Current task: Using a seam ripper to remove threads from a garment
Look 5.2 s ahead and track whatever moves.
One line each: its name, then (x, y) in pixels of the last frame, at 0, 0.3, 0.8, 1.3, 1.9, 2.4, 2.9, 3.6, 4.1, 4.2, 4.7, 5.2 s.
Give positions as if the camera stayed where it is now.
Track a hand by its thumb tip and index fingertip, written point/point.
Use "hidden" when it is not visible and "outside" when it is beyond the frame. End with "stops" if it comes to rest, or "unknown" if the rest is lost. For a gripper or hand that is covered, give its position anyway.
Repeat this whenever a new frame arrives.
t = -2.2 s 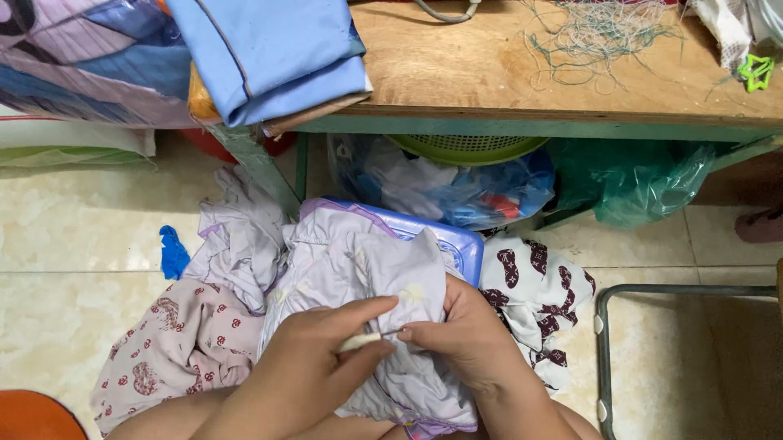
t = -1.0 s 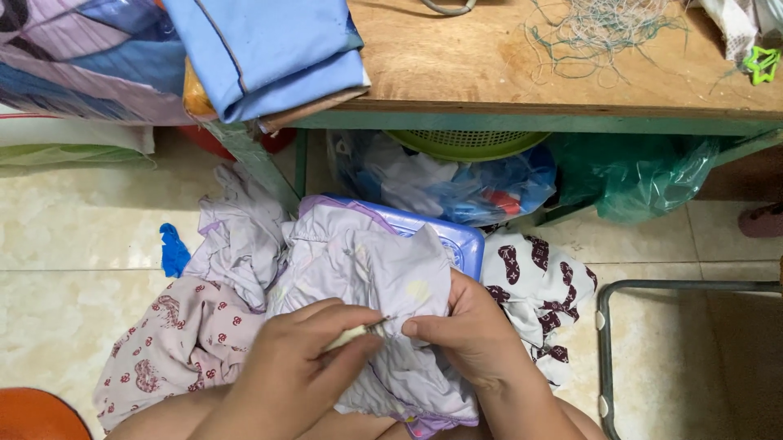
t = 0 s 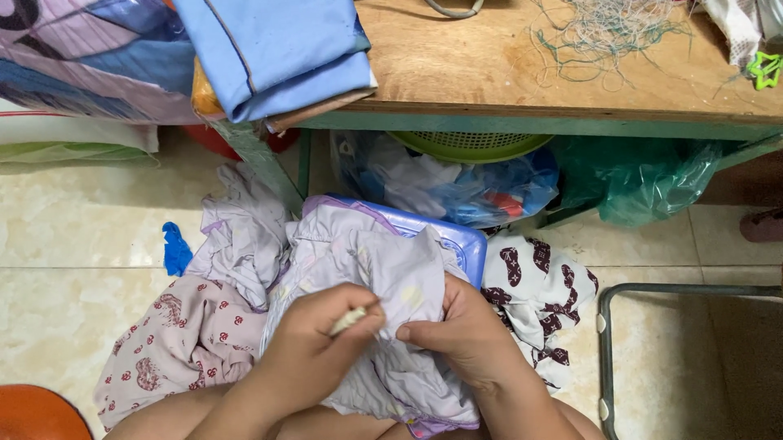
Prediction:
white-handled seam ripper: (349, 320) (258, 279) (150, 248) outside outside outside (367, 288) (392, 336) (378, 327) (318, 327) (398, 334) (404, 333)
lavender garment with purple trim: (369, 299) (363, 311) (375, 325) (394, 335) (393, 337) (388, 334) (412, 322) (376, 311) stops
left hand: (379, 318)/(375, 326) (297, 274)/(299, 284) (223, 219)/(217, 231) outside outside outside (388, 293)/(388, 278) (375, 354)/(391, 334) (371, 340)/(386, 316) (338, 327)/(346, 302) (378, 348)/(397, 337) (386, 346)/(404, 333)
right hand: (396, 333)/(396, 296) (398, 329)/(399, 291) (406, 320)/(404, 278) (402, 321)/(395, 284) (405, 321)/(394, 288) (405, 321)/(395, 286) (427, 324)/(419, 276) stops

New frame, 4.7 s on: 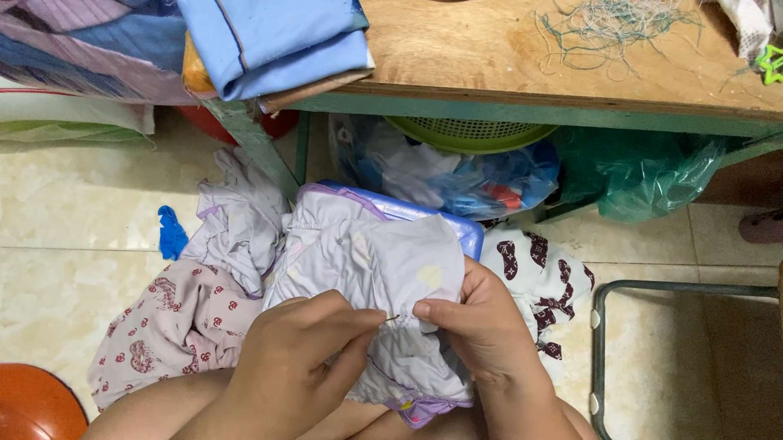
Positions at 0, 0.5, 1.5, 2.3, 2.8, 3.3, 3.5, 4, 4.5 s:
white-handled seam ripper: (385, 319) (391, 318) (386, 325) (382, 322) (385, 323) (306, 337) (384, 333) (387, 327) (389, 323)
left hand: (365, 333)/(384, 322) (372, 331)/(391, 318) (364, 345)/(382, 327) (363, 340)/(378, 322) (364, 336)/(384, 323) (337, 331)/(350, 314) (367, 346)/(384, 331) (367, 346)/(382, 328) (369, 340)/(386, 323)

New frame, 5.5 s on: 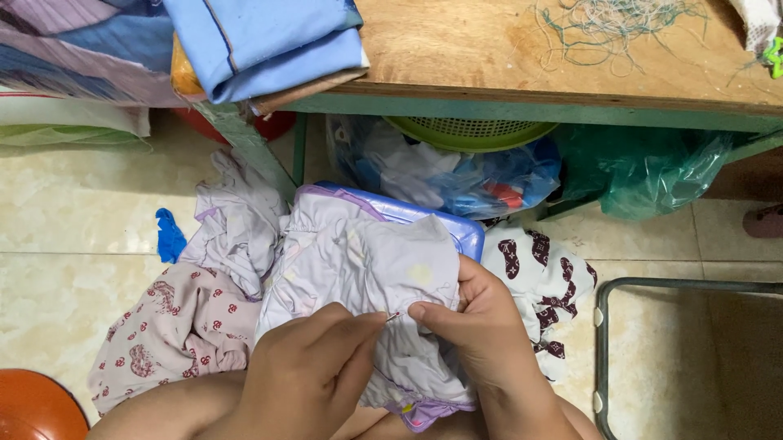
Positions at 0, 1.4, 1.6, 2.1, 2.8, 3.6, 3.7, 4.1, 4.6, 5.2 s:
white-handled seam ripper: (388, 318) (387, 320) (379, 322) (348, 325) (294, 353) (383, 322) (385, 321) (304, 328) (383, 321) (337, 329)
left hand: (371, 336)/(384, 317) (367, 335)/(387, 320) (371, 331)/(391, 314) (371, 323)/(388, 311) (335, 350)/(351, 335) (367, 336)/(387, 317) (370, 336)/(389, 316) (338, 325)/(349, 305) (369, 338)/(387, 319) (358, 329)/(371, 314)

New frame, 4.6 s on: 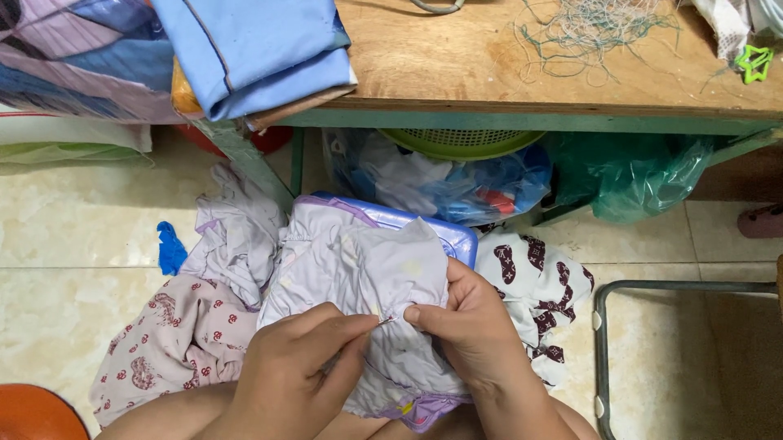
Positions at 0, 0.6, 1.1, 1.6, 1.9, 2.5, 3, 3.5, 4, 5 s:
white-handled seam ripper: (377, 323) (332, 331) (312, 316) (319, 323) (312, 288) (359, 302) (362, 299) (303, 303) (318, 298) (343, 306)
left hand: (363, 339)/(380, 321) (352, 330)/(364, 315) (323, 316)/(330, 297) (347, 312)/(361, 289) (324, 289)/(335, 271) (349, 318)/(364, 297) (352, 313)/(365, 292) (333, 297)/(340, 275) (335, 293)/(347, 272) (336, 320)/(351, 302)
right hand: (404, 312)/(405, 271) (401, 315)/(403, 272) (382, 342)/(378, 303) (391, 283)/(392, 264) (408, 279)/(406, 255) (412, 283)/(409, 260) (409, 285)/(409, 269) (400, 290)/(397, 267) (386, 307)/(385, 262) (390, 303)/(387, 262)

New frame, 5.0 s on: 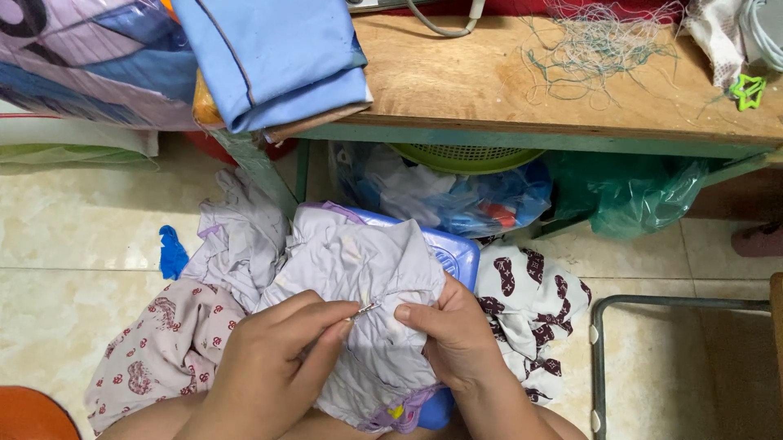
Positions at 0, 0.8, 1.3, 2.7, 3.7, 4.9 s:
white-handled seam ripper: (352, 314) (349, 316) (316, 314) (307, 322) (381, 317) (385, 317)
left hand: (345, 327)/(360, 309) (350, 323)/(364, 307) (331, 311)/(346, 297) (325, 312)/(339, 294) (367, 333)/(385, 310) (366, 333)/(383, 313)
right hand: (395, 312)/(393, 272) (394, 313)/(390, 274) (389, 313)/(390, 274) (393, 314)/(396, 276) (414, 309)/(417, 267) (408, 309)/(411, 267)

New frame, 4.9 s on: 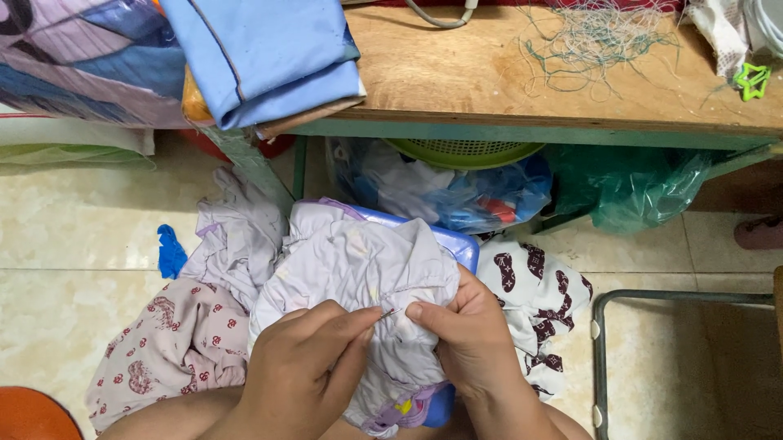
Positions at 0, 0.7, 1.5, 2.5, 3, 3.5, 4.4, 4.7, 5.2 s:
white-handled seam ripper: (382, 315) (384, 317) (340, 327) (325, 265) (340, 292) (277, 244) (379, 294) stops
lavender garment with purple trim: (358, 303) (358, 304) (359, 308) (360, 312) (366, 311) (344, 296) (352, 284) stops
left hand: (362, 332)/(379, 312) (363, 336)/(381, 314) (328, 331)/(335, 320) (324, 277)/(314, 276) (361, 311)/(344, 279) (290, 258)/(279, 254) (363, 311)/(377, 289) stops
right hand: (406, 307)/(409, 264) (406, 306)/(409, 264) (400, 309)/(406, 267) (412, 280)/(417, 256) (408, 279)/(414, 276) (390, 292)/(385, 262) (411, 291)/(403, 283) stops

